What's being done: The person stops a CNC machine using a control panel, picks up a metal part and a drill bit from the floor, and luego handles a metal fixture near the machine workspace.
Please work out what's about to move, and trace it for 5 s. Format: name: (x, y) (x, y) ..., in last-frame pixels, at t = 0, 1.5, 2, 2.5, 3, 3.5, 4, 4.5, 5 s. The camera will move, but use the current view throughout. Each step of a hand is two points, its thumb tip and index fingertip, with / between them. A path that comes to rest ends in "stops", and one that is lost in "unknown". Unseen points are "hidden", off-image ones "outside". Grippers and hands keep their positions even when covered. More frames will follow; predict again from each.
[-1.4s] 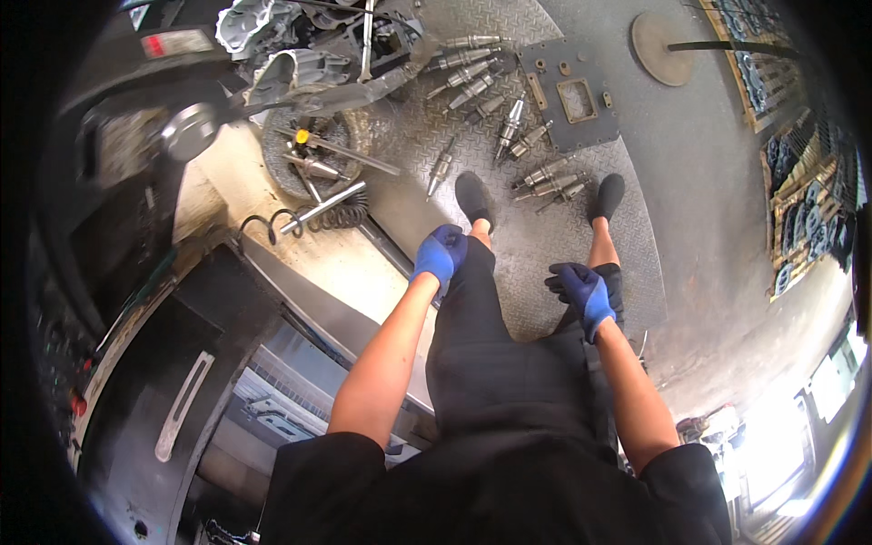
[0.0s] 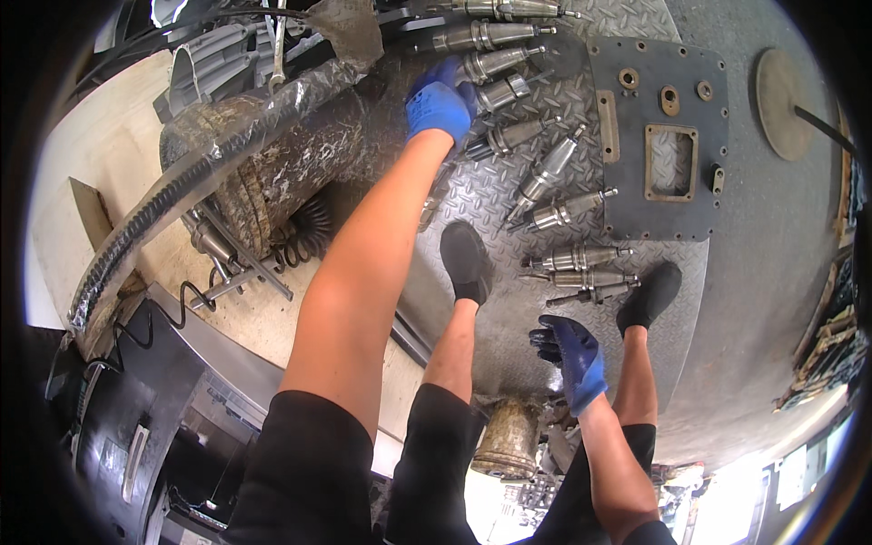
steel tool holder with drill bit: (493, 63) (493, 63) (493, 63) (493, 63) (493, 63) (493, 63) (493, 63) (480, 76) (471, 92)
left hand: (468, 84)/(456, 57) (522, 250)/(521, 219) (508, 259)/(508, 235) (514, 290)/(511, 271) (527, 284)/(521, 267) (489, 238)/(483, 241) (446, 149)/(424, 134) (485, 85)/(462, 54) (478, 112)/(452, 82)
right hand: (560, 322)/(545, 320) (553, 335)/(542, 330) (528, 352)/(518, 350) (530, 353)/(522, 358) (537, 351)/(527, 354) (538, 349)/(526, 352) (539, 346)/(524, 348) (546, 338)/(532, 340) (555, 331)/(542, 331)

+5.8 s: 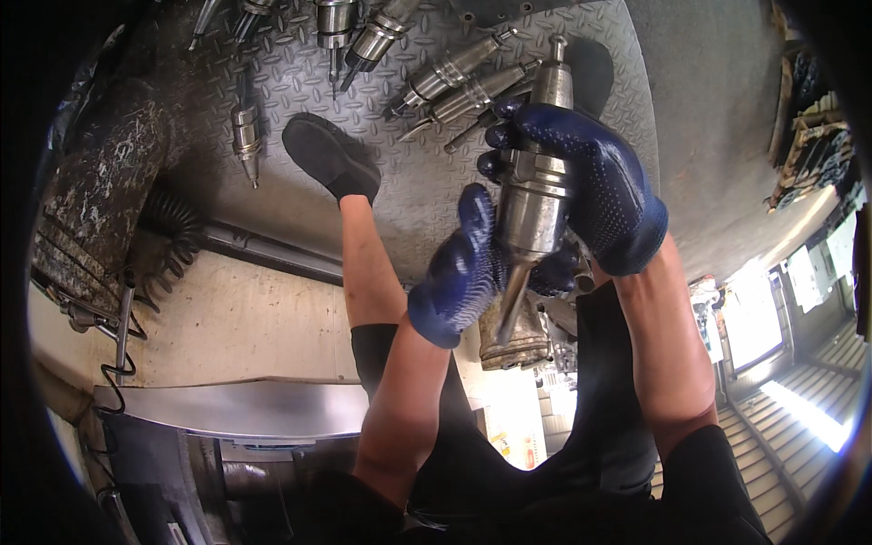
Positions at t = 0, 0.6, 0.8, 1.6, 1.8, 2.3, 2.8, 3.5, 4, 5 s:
steel tool holder with drill bit: (534, 198) (536, 192) (534, 191) (566, 161) (558, 165) (534, 165) (537, 160) (551, 149) (443, 298) outside
left hand: (468, 186)/(535, 189) (477, 182)/(549, 213) (479, 183)/(552, 210) (510, 241)/(528, 191) (535, 273)/(558, 208) (532, 265)/(533, 191) (493, 224)/(496, 158) (448, 199)/(486, 147) (419, 336)/(411, 286) outside
right hand: (548, 131)/(512, 122) (523, 117)/(518, 122) (521, 118)/(518, 122) (537, 167)/(550, 123) (531, 168)/(542, 134) (520, 176)/(520, 153) (519, 181)/(519, 156) (544, 161)/(545, 123) (554, 295)/(549, 277) outside

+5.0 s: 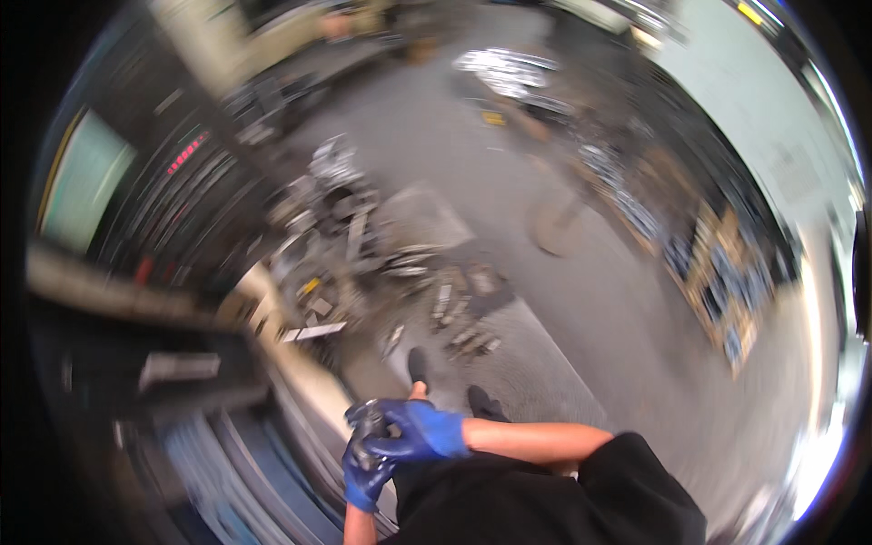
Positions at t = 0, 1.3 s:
steel tool holder with drill bit: (371, 429) outside
left hand: (395, 445)/(378, 422) outside
right hand: (371, 444)/(358, 416) (276, 259)/(273, 249)

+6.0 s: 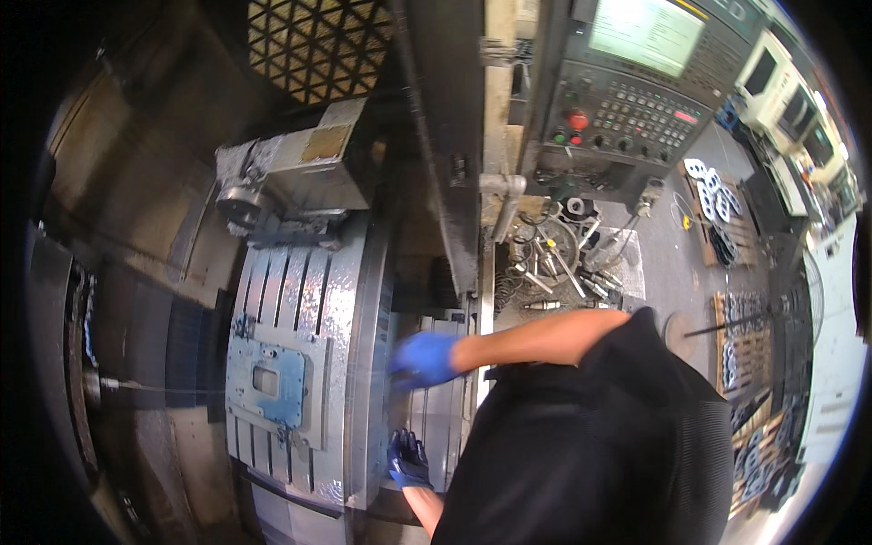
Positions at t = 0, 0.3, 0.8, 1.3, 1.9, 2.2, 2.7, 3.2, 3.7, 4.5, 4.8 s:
handwheel control pendant: (651, 193) (651, 193) (651, 193) (661, 232) (587, 327) (509, 466) outside outside (496, 514) (556, 421) (557, 406)
left hand: (406, 437)/(400, 430) (385, 429)/(388, 420) (442, 456)/(447, 442) (517, 398)/(507, 386) (515, 394)/(511, 352) (476, 485)/(469, 421) (503, 543)/(452, 481) (511, 524)/(456, 469) (521, 467)/(476, 437) (495, 458)/(492, 436) (498, 458)/(494, 435)
right hand: (402, 380)/(396, 371) (577, 252)/(579, 248) (626, 233)/(633, 235) (647, 263)/(643, 260) (570, 397)/(564, 380) (569, 419)/(553, 406) (523, 477)/(498, 474) (510, 479)/(495, 477) (539, 447)/(532, 444) (544, 436)/(533, 428) (544, 427)/(528, 422)

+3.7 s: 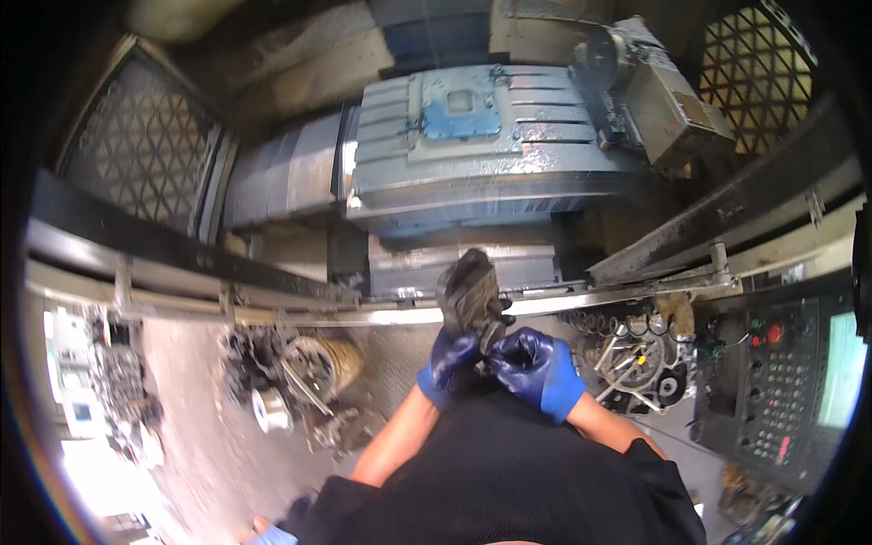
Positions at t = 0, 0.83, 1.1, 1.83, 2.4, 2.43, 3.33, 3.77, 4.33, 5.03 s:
handwheel control pendant: (473, 300) (595, 345) (611, 341) (616, 324) (567, 309) (559, 307) (389, 266) (404, 275) (495, 282) (528, 308)
left hand: (480, 341)/(492, 293) (474, 317)/(491, 312) (481, 317)/(499, 310) (476, 294)/(504, 295) (468, 309)/(473, 305) (465, 310)/(470, 305) (421, 327)/(456, 288) (432, 331)/(464, 297) (485, 329)/(507, 294) (502, 347)/(520, 303)
right hand: (499, 358)/(502, 350) (523, 356)/(525, 344) (532, 353)/(530, 337) (544, 340)/(543, 326) (503, 342)/(509, 327) (499, 343)/(506, 327) (440, 346)/(445, 342) (448, 348)/(452, 342) (491, 349)/(497, 343) (514, 355)/(517, 349)

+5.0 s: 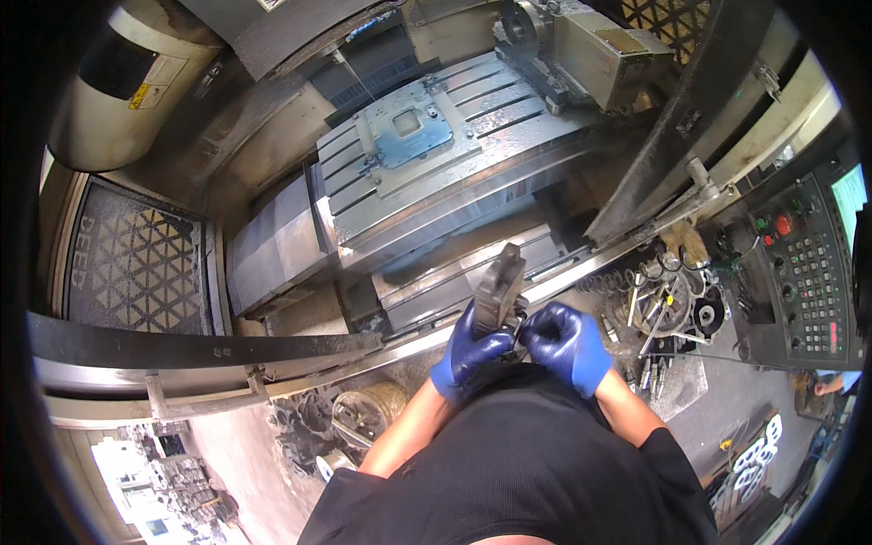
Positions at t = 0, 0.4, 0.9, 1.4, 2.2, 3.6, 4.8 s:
handwheel control pendant: (500, 292) (504, 291) (517, 288) (526, 286) (494, 275) (462, 279) (451, 242)
left hand: (512, 336)/(517, 290) (516, 337)/(523, 292) (520, 334)/(529, 286) (527, 332)/(537, 289) (475, 301)/(502, 288) (464, 319)/(481, 284) (468, 239)/(448, 221)
right hand: (529, 339)/(530, 333) (529, 347)/(531, 342) (536, 342)/(540, 336) (543, 336)/(545, 332) (520, 321)/(531, 311) (484, 333)/(487, 329) (483, 285)/(485, 279)

